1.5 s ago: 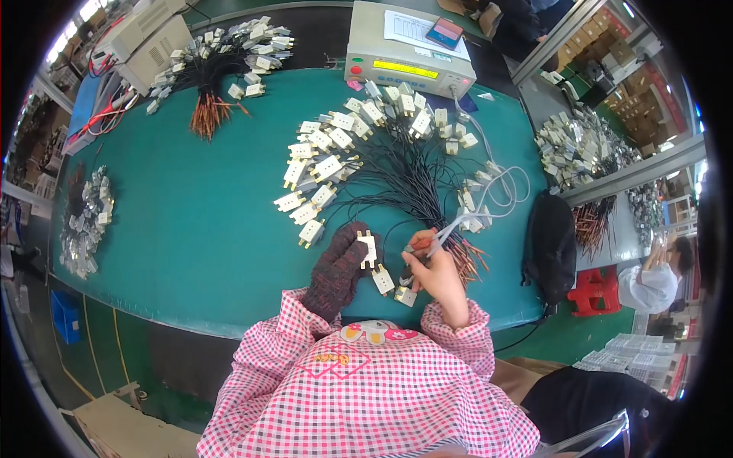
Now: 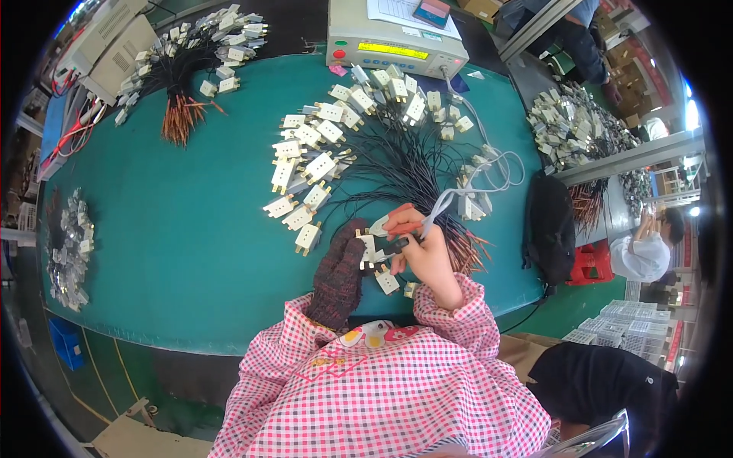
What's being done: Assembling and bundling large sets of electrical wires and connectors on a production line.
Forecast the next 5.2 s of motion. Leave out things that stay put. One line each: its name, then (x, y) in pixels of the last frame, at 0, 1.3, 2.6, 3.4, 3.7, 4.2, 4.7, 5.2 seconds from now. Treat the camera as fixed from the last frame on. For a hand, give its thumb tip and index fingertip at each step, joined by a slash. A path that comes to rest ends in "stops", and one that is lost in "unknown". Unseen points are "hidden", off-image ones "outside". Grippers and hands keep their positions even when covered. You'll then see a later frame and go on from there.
red and black test clips with grey leads: (396, 232) (429, 238) (360, 266) (372, 279) (406, 278) (397, 281) (389, 278) (416, 240)
white connector with black wire: (368, 250) (386, 252) hidden (389, 248) stops
white connector with black wire: (307, 238) (307, 238) (307, 238) (316, 274) (318, 275) (365, 285) (366, 284) (400, 282)
left hand: (355, 242)/(361, 226) (373, 261)/(364, 236) (373, 354)/(377, 332) (327, 286)/(309, 262) (299, 266)/(334, 248) (351, 282)/(365, 263) (351, 280)/(358, 263) (383, 300)/(373, 268)
right hand: (403, 237)/(389, 228) (437, 237)/(424, 231) (352, 269)/(347, 253) (364, 280)/(361, 272) (404, 279)/(399, 262) (396, 282)/(384, 273) (387, 285)/(374, 273) (407, 239)/(402, 237)

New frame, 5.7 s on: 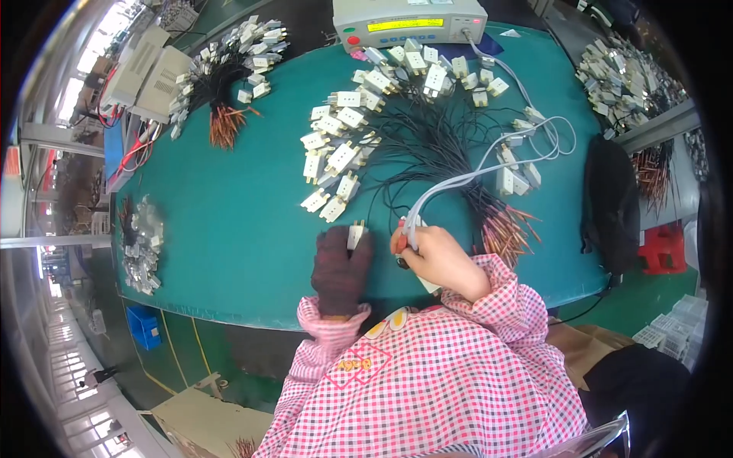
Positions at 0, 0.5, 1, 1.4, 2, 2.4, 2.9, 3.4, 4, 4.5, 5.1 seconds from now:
red and black test clips with grey leads: (403, 240) (416, 227) (406, 233) (404, 229) (407, 220) (408, 224) (404, 230) (405, 233) (390, 189) (395, 237) (432, 244)
white connector with black wire: (356, 236) (371, 242) (376, 245) (379, 246) (374, 239) (374, 239) hidden hidden hidden hidden hidden
white connector with black wire: (333, 210) (333, 210) (333, 210) (333, 210) (333, 210) (350, 221) (370, 237) (370, 239) (417, 255) hidden hidden
white connector with black wire: (347, 187) (347, 187) (347, 187) (347, 187) (347, 187) (347, 187) (347, 187) (347, 187) (347, 187) (352, 187) (389, 245)
left hand: (367, 240)/(351, 233) (352, 242)/(371, 219) (364, 242)/(383, 214) (366, 239)/(382, 221) (398, 303)/(407, 280) (351, 228)/(341, 211) (352, 236)/(376, 221) (354, 238)/(376, 222) (391, 264)/(398, 248) (362, 200)/(348, 178) (366, 235)/(389, 215)
right hand: (405, 251)/(401, 249) (418, 227)/(408, 211) (411, 234)/(394, 226) (404, 232)/(391, 227) (406, 221)/(399, 221) (411, 221)/(405, 221) (402, 229)/(392, 221) (403, 237)/(390, 228) (395, 195)/(386, 193) (396, 241)/(396, 239) (439, 241)/(424, 229)

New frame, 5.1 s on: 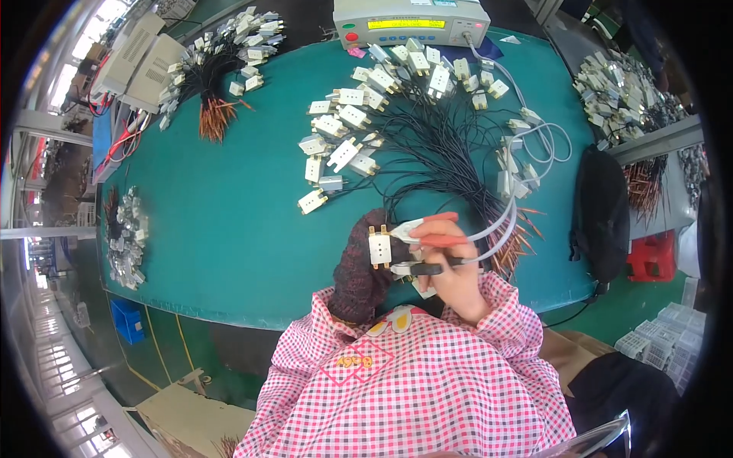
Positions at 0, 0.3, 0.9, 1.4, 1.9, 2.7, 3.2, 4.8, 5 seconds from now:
red and black test clips with grey leads: (424, 247) (417, 252) (421, 249) (421, 245) (419, 244) (455, 244) (468, 219) (411, 193) (403, 195)
white connector with black wire: (380, 247) (384, 249) (385, 248) (388, 249) (390, 251) (428, 263) hidden hidden hidden
white connector with black wire: (364, 164) (364, 164) (364, 164) (364, 164) (364, 164) (364, 164) (365, 159) (394, 225) (392, 230)
left hand: (356, 236)/(379, 217) (360, 238)/(380, 219) (362, 238)/(383, 221) (368, 239)/(385, 221) (367, 234)/(388, 219) (424, 239)/(412, 210) (372, 172)/(350, 167) (389, 232)/(396, 206) (385, 235)/(393, 207)
right hand: (430, 245)/(416, 233) (422, 248)/(404, 238) (428, 241)/(416, 237) (424, 247)/(412, 237) (416, 239)/(408, 237) (435, 258)/(443, 224) (464, 213)/(467, 199) (418, 192)/(403, 200) (409, 194)/(402, 204)

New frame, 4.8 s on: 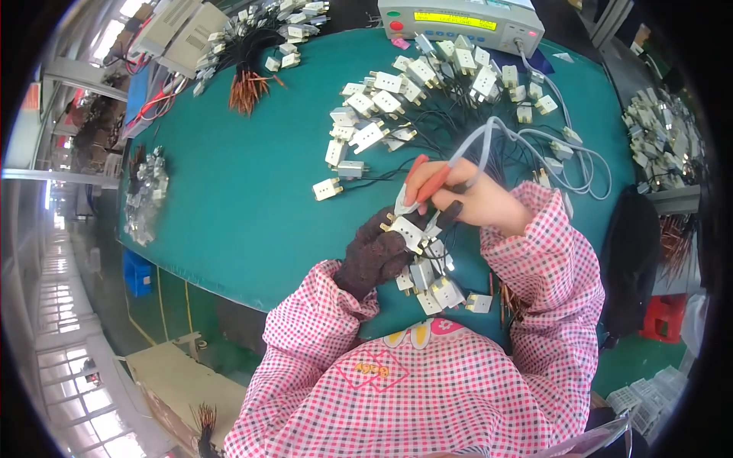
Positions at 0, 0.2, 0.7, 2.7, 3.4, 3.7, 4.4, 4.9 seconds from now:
red and black test clips with grey leads: (429, 200) (421, 202) (429, 191) (428, 219) (426, 227) (386, 260) (378, 201) (371, 210)
white connector with black wire: (407, 232) (403, 238) (399, 232) (409, 239) (407, 250) (398, 248) (378, 245) (378, 245)
white connector with black wire: (328, 189) (328, 189) (328, 189) (328, 189) (328, 189) (340, 206) (357, 229) (357, 230)
left hand: (399, 239)/(413, 212) (394, 241)/(410, 212) (408, 245)/(403, 208) (422, 257)/(415, 206) (406, 247)/(393, 199) (341, 221)/(320, 193) (348, 234)/(354, 205) (355, 233)/(356, 206)
right hand: (438, 201)/(419, 207) (428, 202)/(418, 211) (432, 187)/(421, 191) (435, 216)/(419, 218) (431, 231)/(419, 233) (415, 274)/(384, 263) (390, 202)/(366, 204) (378, 215)/(361, 212)

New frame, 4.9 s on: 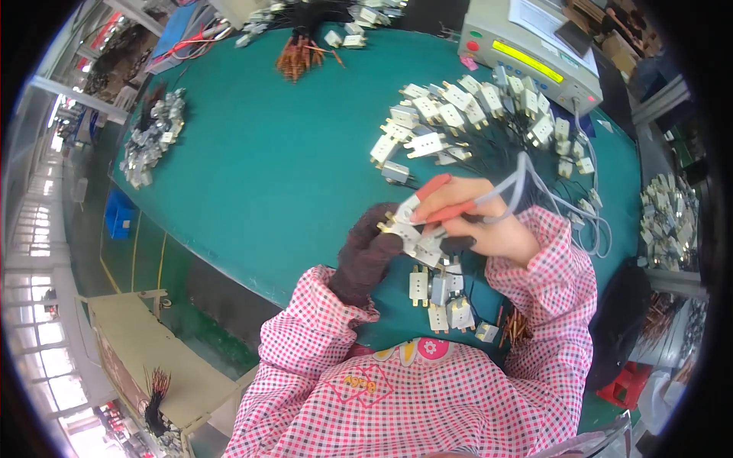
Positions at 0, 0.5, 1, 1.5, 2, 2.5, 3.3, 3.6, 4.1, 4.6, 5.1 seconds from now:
red and black test clips with grey leads: (434, 220) (466, 256) (483, 177) (477, 181) (476, 188) (478, 190) (464, 227) (510, 142) (514, 127) (481, 136) (488, 93)
white connector with black wire: (427, 252) (386, 308) (380, 266) (386, 277) (386, 277) (386, 277) (386, 277) (416, 338) (387, 286) stops
white connector with black wire: (403, 234) (416, 237) (430, 241) stops
white connector with black wire: (395, 172) (395, 172) (399, 204) (432, 207) (434, 213) (437, 210) (437, 199) (464, 310) stops
white connector with black wire: (384, 148) (384, 148) (384, 148) (384, 148) (384, 148) (384, 148) (384, 148) (384, 148) (385, 159) (386, 171) (386, 183)
white connector with black wire: (425, 144) (425, 144) (425, 144) (425, 144) (425, 144) (425, 144) (425, 144) (425, 144) (446, 124) (401, 133) (402, 146)
left hand: (398, 236)/(403, 209) (399, 256)/(414, 245) (408, 213)/(396, 187) (423, 215)/(433, 184) (424, 223)/(438, 193) (430, 217)/(440, 189) (439, 225)/(444, 191) (422, 302)/(444, 304) (437, 143)/(424, 121) (403, 143)/(395, 120) (401, 161)/(396, 127)
right hand: (440, 227)/(423, 219) (475, 236)/(457, 237) (486, 170)/(472, 162) (478, 171)/(467, 167) (479, 181)/(465, 182) (480, 183)/(464, 184) (466, 228)/(451, 229) (519, 130)/(504, 119) (509, 122)/(509, 100) (479, 139)/(472, 120) (479, 87)/(471, 74)

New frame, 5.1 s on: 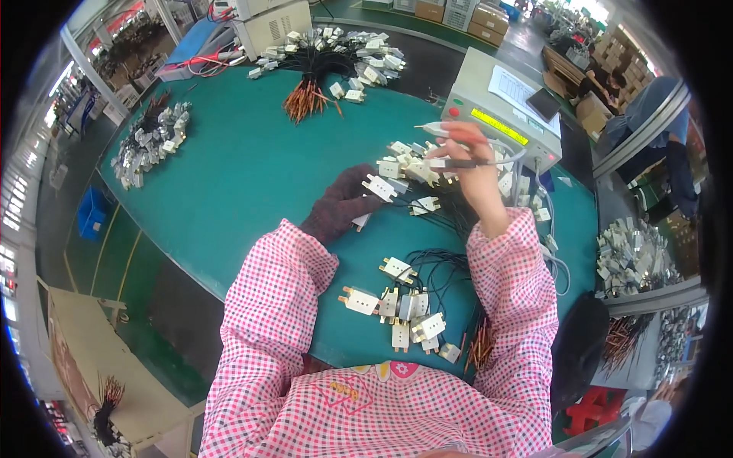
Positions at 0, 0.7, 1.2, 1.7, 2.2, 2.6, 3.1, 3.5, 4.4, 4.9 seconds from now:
red and black test clips with grey leads: (455, 148) (448, 172) (450, 181) (434, 219) (435, 213) (428, 219) (434, 214) (460, 202) (439, 173) (452, 185)
white connector with black wire: (362, 219) (359, 216) (360, 175) (397, 228) (397, 225) (396, 223) (396, 222) (400, 254) (398, 368) (398, 368)
white connector with black wire: (379, 188) (376, 188) (376, 188) (376, 188) (376, 188) (376, 188) (376, 188) (376, 188) (386, 161) (401, 196)
left hand: (376, 201)/(374, 173) (360, 238)/(344, 212) (355, 185)/(360, 165) (385, 230)/(396, 201) (386, 230)/(396, 203) (389, 227)/(394, 204) (387, 225)/(394, 203) (391, 266)/(413, 256) (380, 182)/(373, 162) (383, 196)/(378, 171)
right hand: (448, 143)/(443, 132) (442, 164)/(439, 149) (445, 173)/(438, 159) (439, 211)/(427, 205) (445, 219)/(428, 206) (434, 224)/(418, 212) (433, 210)/(421, 206) (458, 190)/(449, 179) (437, 174)/(430, 161) (450, 181)/(439, 178)

